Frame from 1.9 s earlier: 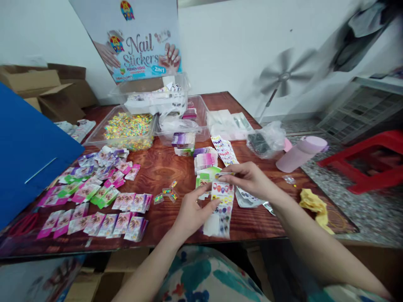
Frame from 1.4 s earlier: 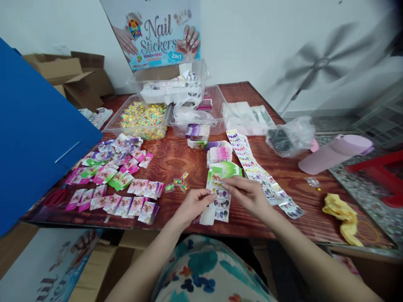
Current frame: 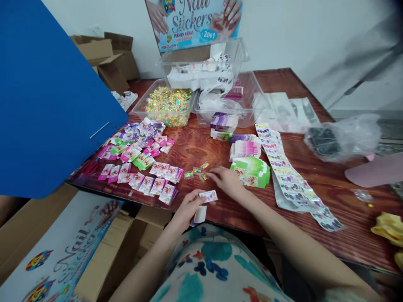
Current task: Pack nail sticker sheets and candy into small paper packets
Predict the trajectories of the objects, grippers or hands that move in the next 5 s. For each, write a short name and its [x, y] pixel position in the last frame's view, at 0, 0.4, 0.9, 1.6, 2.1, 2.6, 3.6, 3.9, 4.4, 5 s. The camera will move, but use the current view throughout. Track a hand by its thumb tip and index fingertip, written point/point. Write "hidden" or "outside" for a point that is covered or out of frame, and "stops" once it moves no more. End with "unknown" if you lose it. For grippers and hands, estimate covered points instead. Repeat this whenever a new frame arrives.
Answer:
purple paper packet: [199, 215] [195, 212] [205, 212] [212, 198] [214, 196] [214, 197] [216, 197] [213, 197] [209, 196] [207, 198]
nail sticker sheet: [208, 196] [201, 193] [211, 188] [217, 189] [221, 186] [219, 191] hidden hidden hidden hidden
small wrapped candy: [203, 177] [205, 179] [211, 192] [218, 192] [222, 189] hidden hidden hidden hidden hidden
left hand: [211, 197]/[210, 197] [202, 193]/[202, 193] [212, 187]/[211, 191] [219, 203]/[213, 188] [215, 200]/[214, 188] [218, 200]/[215, 191] [218, 202]/[215, 192] [217, 201]/[213, 191] [214, 200]/[207, 189] [218, 202]/[206, 193]
right hand: [210, 176]/[208, 175] [206, 182]/[208, 183] [212, 188]/[210, 180] [221, 187]/[218, 188] [220, 188]/[218, 187] [223, 190]/[219, 190] [226, 192]/[214, 183] [222, 191]/[209, 179] [216, 194]/[210, 171] [210, 192]/[208, 183]

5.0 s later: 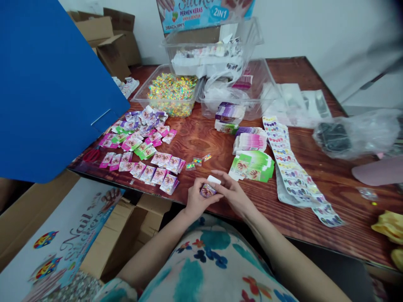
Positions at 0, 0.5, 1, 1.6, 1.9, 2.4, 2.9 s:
purple paper packet: [208, 189] [208, 192] [210, 193] [208, 192] [205, 191] [201, 190] [148, 154]
left hand: [220, 194]/[208, 185] [202, 180]/[203, 180] [203, 181]/[205, 179] [200, 179]/[203, 177] [196, 178]/[200, 176] [194, 178]/[201, 175] [152, 154]/[152, 149]
right hand: [212, 183]/[210, 174] [210, 188]/[208, 184] [213, 187]/[210, 184] [209, 192]/[205, 183] [208, 190]/[204, 180] [205, 191]/[201, 185] [214, 188]/[216, 175]

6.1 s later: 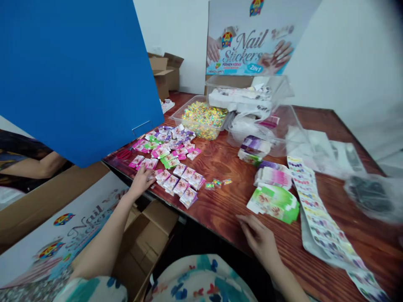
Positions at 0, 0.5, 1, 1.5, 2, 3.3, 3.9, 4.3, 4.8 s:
pink paper packet: [149, 170] [144, 177] [158, 221] [202, 234] [211, 236] [206, 213] [205, 210] [211, 205] [214, 199]
nail sticker sheet: hidden [325, 230] [316, 196] [321, 216] [218, 270] [225, 223] [226, 219] [224, 216] [225, 207]
left hand: [154, 178]/[155, 172] [147, 173]/[141, 168] [176, 224]/[171, 206] [230, 250]/[226, 220] [231, 251]/[224, 238] [224, 222]/[218, 216] [219, 209]/[218, 205] [221, 208]/[217, 203] [221, 203]/[219, 194]
right hand: [243, 222]/[236, 218] [319, 223]/[308, 214] [303, 189]/[304, 182] [338, 213]/[322, 210] [239, 248]/[226, 232] [238, 219]/[227, 210] [237, 231]/[223, 221] [234, 188]/[228, 184] [230, 187]/[232, 185]

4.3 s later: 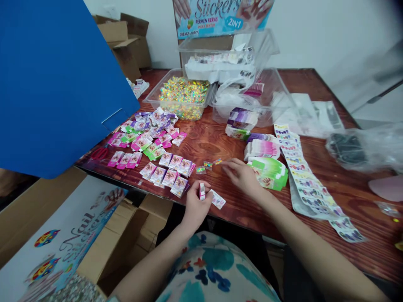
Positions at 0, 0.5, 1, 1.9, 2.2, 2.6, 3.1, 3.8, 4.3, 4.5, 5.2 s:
pink paper packet: [202, 191] [205, 184] [202, 183] [199, 183] [206, 183] [212, 188] [217, 192] [218, 190] [216, 192] [216, 190] [221, 185]
nail sticker sheet: [217, 200] [217, 189] [217, 184] [220, 182] [230, 176] [224, 183] [224, 185] [223, 184] hidden hidden hidden
small wrapped candy: [218, 162] [223, 166] [222, 183] [219, 185] [230, 179] [227, 183] hidden hidden hidden hidden hidden
left hand: [213, 192]/[209, 188] [213, 186]/[210, 177] [215, 182]/[208, 177] [216, 180]/[207, 177] [221, 184]/[211, 181] [227, 198]/[214, 187] [226, 200]/[217, 192] [219, 196]/[216, 183] [220, 195]/[215, 183] [220, 195]/[215, 183] [224, 178]/[221, 183]
right hand: [224, 168]/[217, 166] [220, 168]/[221, 166] [222, 182]/[219, 182] [222, 185]/[221, 179] [232, 179]/[232, 173] [223, 185]/[218, 181] [221, 189]/[219, 185] [229, 185]/[217, 178] [223, 191]/[212, 176] [222, 190]/[212, 174] [226, 183]/[222, 166]

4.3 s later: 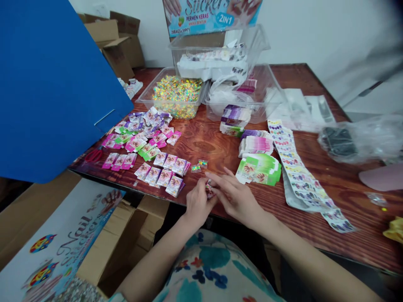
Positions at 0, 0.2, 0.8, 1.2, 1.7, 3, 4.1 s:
pink paper packet: [210, 190] [210, 188] [214, 183] [212, 177] [207, 174] [207, 179] [206, 189]
left hand: [215, 192]/[209, 181] [214, 192]/[210, 180] [217, 175]/[215, 180] unknown
right hand: [216, 189]/[204, 174] [215, 187]/[205, 172] [218, 180]/[214, 164] [210, 196]/[220, 164] [218, 190]/[217, 188] [223, 193]/[224, 184] [216, 193]/[209, 192]

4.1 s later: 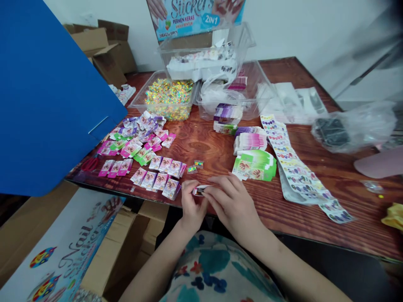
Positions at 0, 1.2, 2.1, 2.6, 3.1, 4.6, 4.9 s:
pink paper packet: [200, 190] [202, 189] [205, 192] [205, 185] [211, 187] [210, 188] [210, 192]
left hand: [207, 195]/[197, 184] [209, 192]/[201, 184] [213, 194]/[203, 185] [213, 190]/[204, 181] [217, 192]/[208, 184] [216, 193]/[206, 182] [216, 190]/[206, 183]
right hand: [209, 194]/[202, 193] [212, 193]/[204, 192] [211, 195]/[207, 196] [212, 191]/[208, 189] [216, 191]/[214, 188] [213, 185]/[209, 189] [216, 188]/[210, 192]

